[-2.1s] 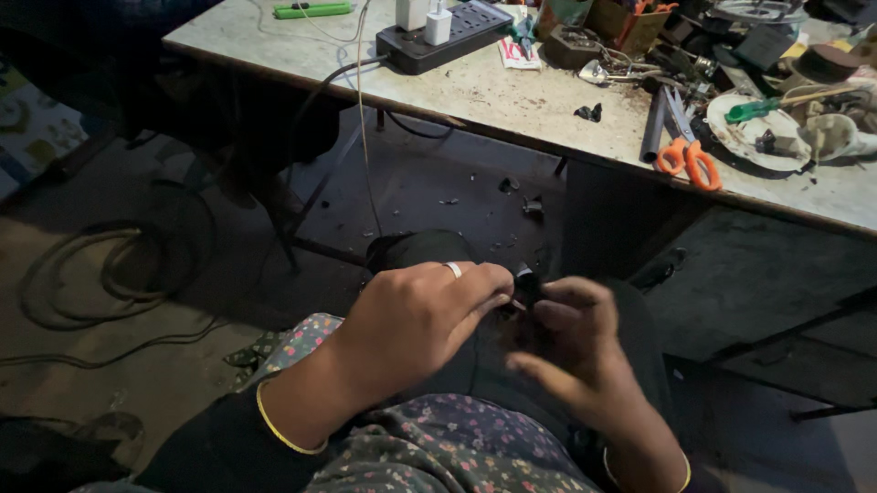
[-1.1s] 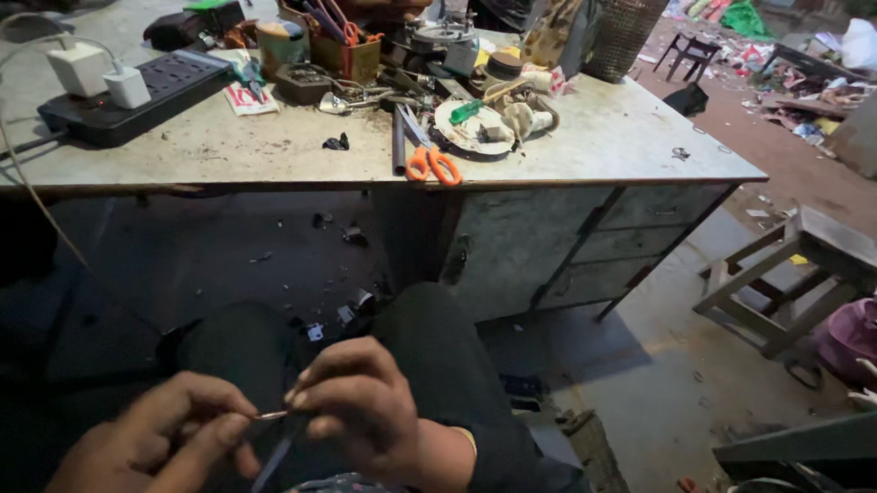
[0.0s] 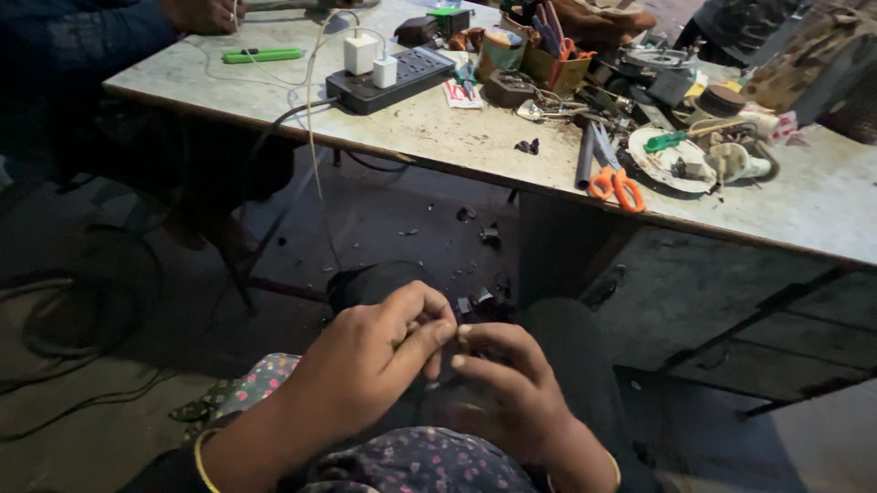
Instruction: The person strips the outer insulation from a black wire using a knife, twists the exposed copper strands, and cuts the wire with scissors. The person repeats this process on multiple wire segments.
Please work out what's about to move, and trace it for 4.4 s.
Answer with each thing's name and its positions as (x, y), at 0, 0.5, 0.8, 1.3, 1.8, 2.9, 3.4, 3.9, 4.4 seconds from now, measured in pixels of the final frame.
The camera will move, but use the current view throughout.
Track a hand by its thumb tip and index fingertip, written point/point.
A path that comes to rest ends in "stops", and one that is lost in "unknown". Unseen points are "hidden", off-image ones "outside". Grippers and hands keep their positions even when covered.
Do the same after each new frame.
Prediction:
black wire with copper strands: (456, 340) (494, 366) (480, 352) (475, 342) (471, 333) (494, 358) (500, 375) (495, 369) (483, 353)
strip of black insulation: hidden (535, 326) (522, 343) (498, 376) (470, 414) (491, 451) (480, 444) (468, 441) (460, 423)
left hand: (443, 328)/(445, 324) (458, 387)/(477, 363) (458, 384)/(483, 366) (455, 345)/(452, 329) (451, 316)/(452, 312) (474, 359)/(487, 353) (480, 370)/(489, 364) (477, 368)/(485, 360) (467, 352)/(478, 348)
right hand: (451, 415)/(465, 363) (533, 334)/(522, 319) (486, 354)/(486, 348) (506, 365)/(529, 310) (472, 386)/(486, 382) (490, 389)/(513, 357) (560, 351)/(544, 347) (502, 372)/(515, 357) (521, 367)/(516, 349)

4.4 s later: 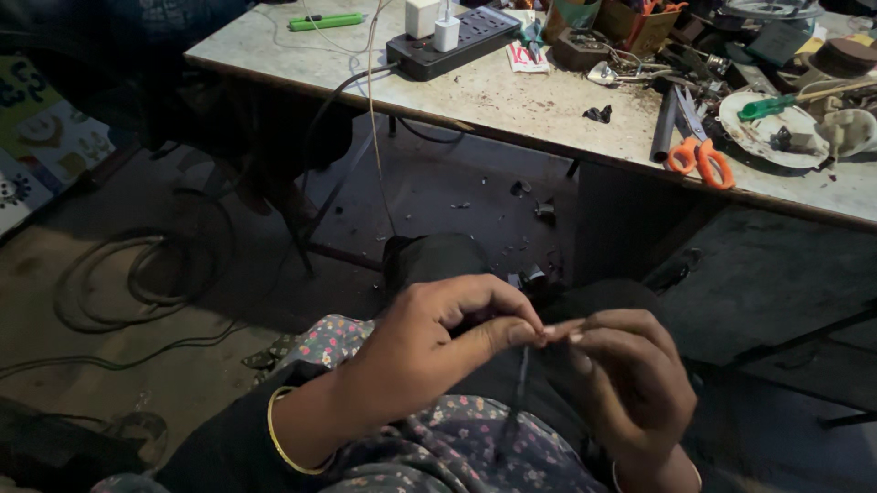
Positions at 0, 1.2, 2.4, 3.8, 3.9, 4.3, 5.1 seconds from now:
black wire with copper strands: (544, 334) (508, 376) (518, 374) (565, 378) (561, 374) (557, 359) (554, 355)
strip of black insulation: (515, 404) (507, 429) (515, 433) (540, 443) (537, 443) (563, 430) (567, 439)
left hand: (528, 332)/(540, 329) (495, 377)/(495, 361) (501, 366)/(503, 367) (549, 379)/(548, 377) (549, 371)/(549, 369) (541, 360)/(540, 356) (548, 361)/(551, 339)
right hand: (583, 352)/(580, 332) (517, 390)/(533, 360) (533, 369)/(523, 371) (566, 411)/(583, 390) (565, 387)/(588, 371) (556, 372)/(547, 346) (566, 352)/(554, 363)

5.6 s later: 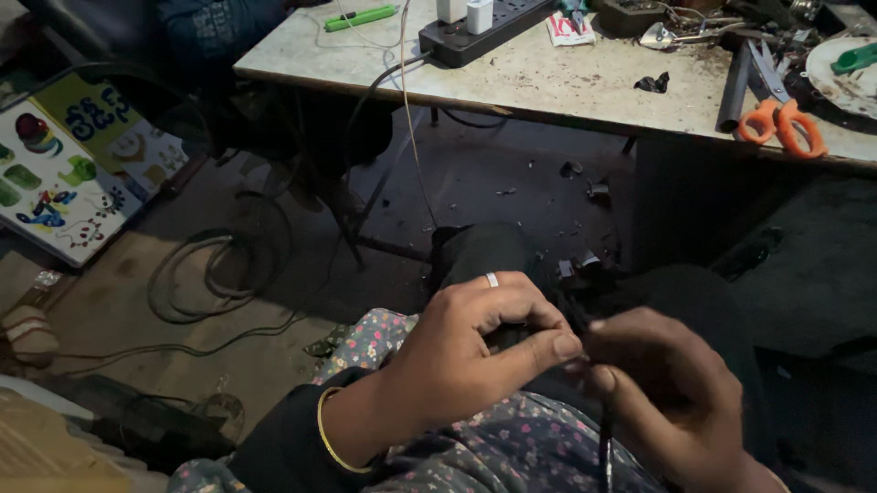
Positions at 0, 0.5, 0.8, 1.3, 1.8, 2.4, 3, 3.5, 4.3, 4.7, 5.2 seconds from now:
black wire with copper strands: (582, 356) (595, 364) (600, 369) (600, 370) (602, 375) (597, 359) (586, 350) (575, 337) (578, 334) (564, 316) (558, 313)
strip of black insulation: (606, 445) (585, 438) (588, 434) (575, 441) (556, 440) (537, 432) (554, 425) (565, 414) (579, 422) (588, 429) (547, 423)
left hand: (572, 345)/(566, 338) (581, 361)/(584, 363) (575, 356)/(585, 361) (587, 380)/(582, 372) (588, 383)/(591, 372) (578, 361)/(583, 358) (571, 358)/(572, 349) (564, 352)/(562, 339) (571, 355)/(567, 331) (545, 328)/(540, 313) (543, 321)/(542, 306)
right hand: (600, 366)/(600, 325) (585, 377)/(611, 364) (593, 382)/(623, 372) (591, 380)/(618, 359) (612, 387)/(606, 374) (625, 354)/(612, 348) (579, 369)/(598, 341) (585, 354)/(577, 335) (580, 349)/(590, 335) (579, 347)/(581, 329) (573, 342)/(570, 330)

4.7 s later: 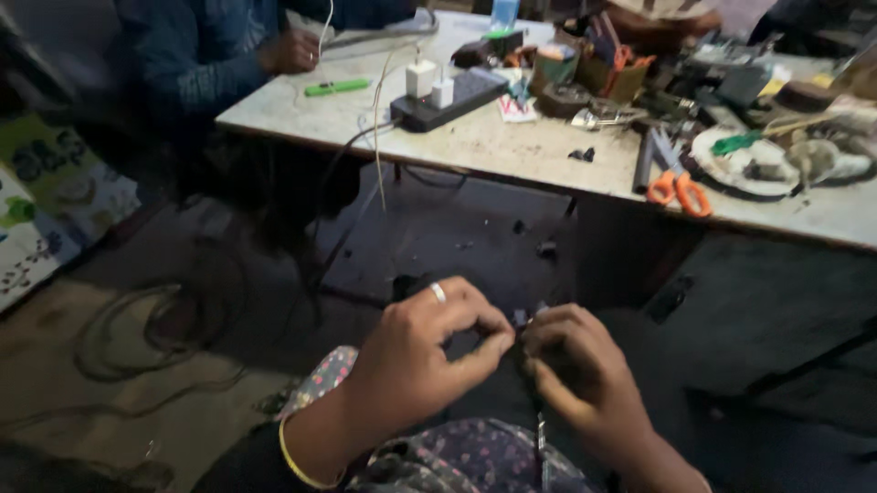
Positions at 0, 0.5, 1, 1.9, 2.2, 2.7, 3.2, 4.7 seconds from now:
black wire with copper strands: (518, 336) (513, 334) (511, 321) (478, 287) (525, 308) (526, 313) (498, 324) (421, 231)
strip of black insulation: (540, 431) (506, 426) (499, 435) (500, 382) (536, 321) (651, 270) (670, 225) (596, 238)
left hand: (503, 341)/(498, 329) (502, 335)/(500, 324) (496, 321)/(493, 317) (450, 270)/(454, 244) (462, 321)/(480, 233) (496, 344)/(524, 305) (483, 337)/(488, 328) (409, 238)/(407, 232)
right hand: (531, 366)/(532, 350) (526, 362)/(523, 352) (537, 353)/(528, 312) (515, 347)/(512, 315) (547, 321)/(540, 307) (604, 293)/(594, 283) (641, 282)/(631, 279) (619, 262)/(584, 238)

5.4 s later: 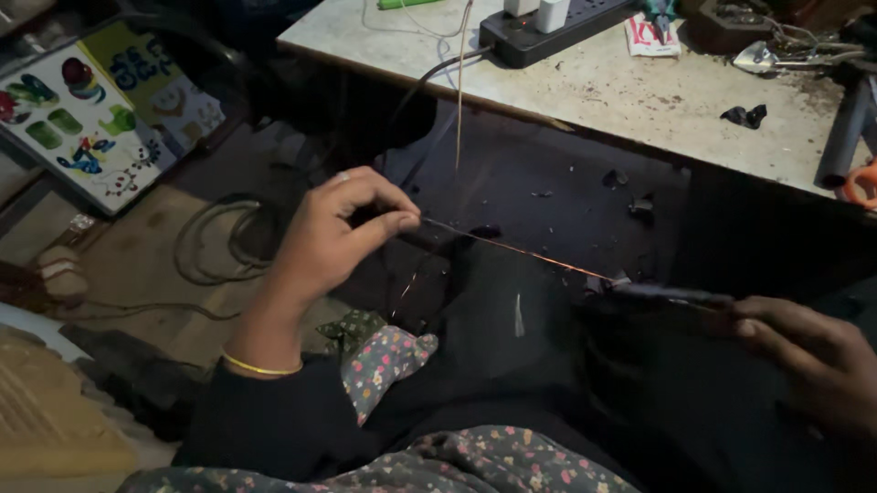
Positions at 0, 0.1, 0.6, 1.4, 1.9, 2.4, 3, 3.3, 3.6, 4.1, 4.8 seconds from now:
black wire with copper strands: (428, 220) (421, 226) (435, 254) (465, 243) (459, 231) (476, 236) (419, 185) (414, 185) (488, 259) (505, 266) (452, 237)
orange-handled scissors: (865, 171) (865, 171) (865, 171) outside outside outside (577, 336) (520, 347) (539, 360) (559, 378) outside
strip of black insulation: (671, 294) (680, 287) (673, 250) (467, 444) stops
left hand: (409, 222)/(406, 216) (403, 224)/(402, 218) (424, 244)/(421, 241) (446, 253)/(461, 249) (442, 245)/(458, 235) (456, 243)/(478, 239) (411, 196)/(416, 187) (412, 197)/(413, 185) (490, 266)/(489, 251) (502, 273)/(501, 260) (455, 244)/(462, 235)
right hand: (737, 327)/(726, 321) (747, 322)/(737, 317) (742, 307)/(727, 297) (875, 175)/(861, 196) (860, 180)/(852, 199) outside (671, 384)/(569, 351) (619, 371)/(534, 384) (623, 393)/(539, 393) (623, 401)/(533, 353) (858, 214)/outside

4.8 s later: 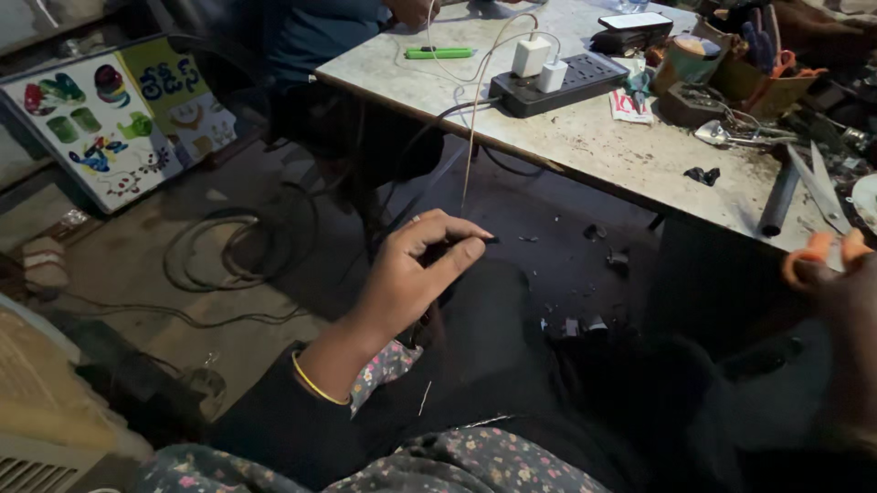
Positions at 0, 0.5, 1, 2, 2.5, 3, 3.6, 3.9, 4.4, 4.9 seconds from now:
black wire with copper strands: (477, 241) (431, 220) (297, 210) (336, 343) (318, 292) (464, 331) (824, 337) (876, 407) (798, 388) (762, 389)
orange-handled scissors: (836, 227) hidden hidden (859, 258) stops
strip of black insulation: (477, 422) (477, 422) (477, 422) (495, 245) hidden hidden hidden hidden hidden hidden
left hand: (479, 247)/(485, 240) (437, 226)/(445, 217) (221, 154)/(242, 142) outside outside/(23, 277) (68, 193)/(87, 201) (510, 367)/(493, 310) (760, 428)/(805, 333) (688, 379)/(711, 375) (612, 369)/(632, 373)
right hand: (811, 271)/(837, 276) (557, 343)/(543, 336) (484, 393)/(479, 376) (503, 268)/(490, 262) (547, 287)/(542, 290) (614, 303)/(607, 297) outside outside outside outside

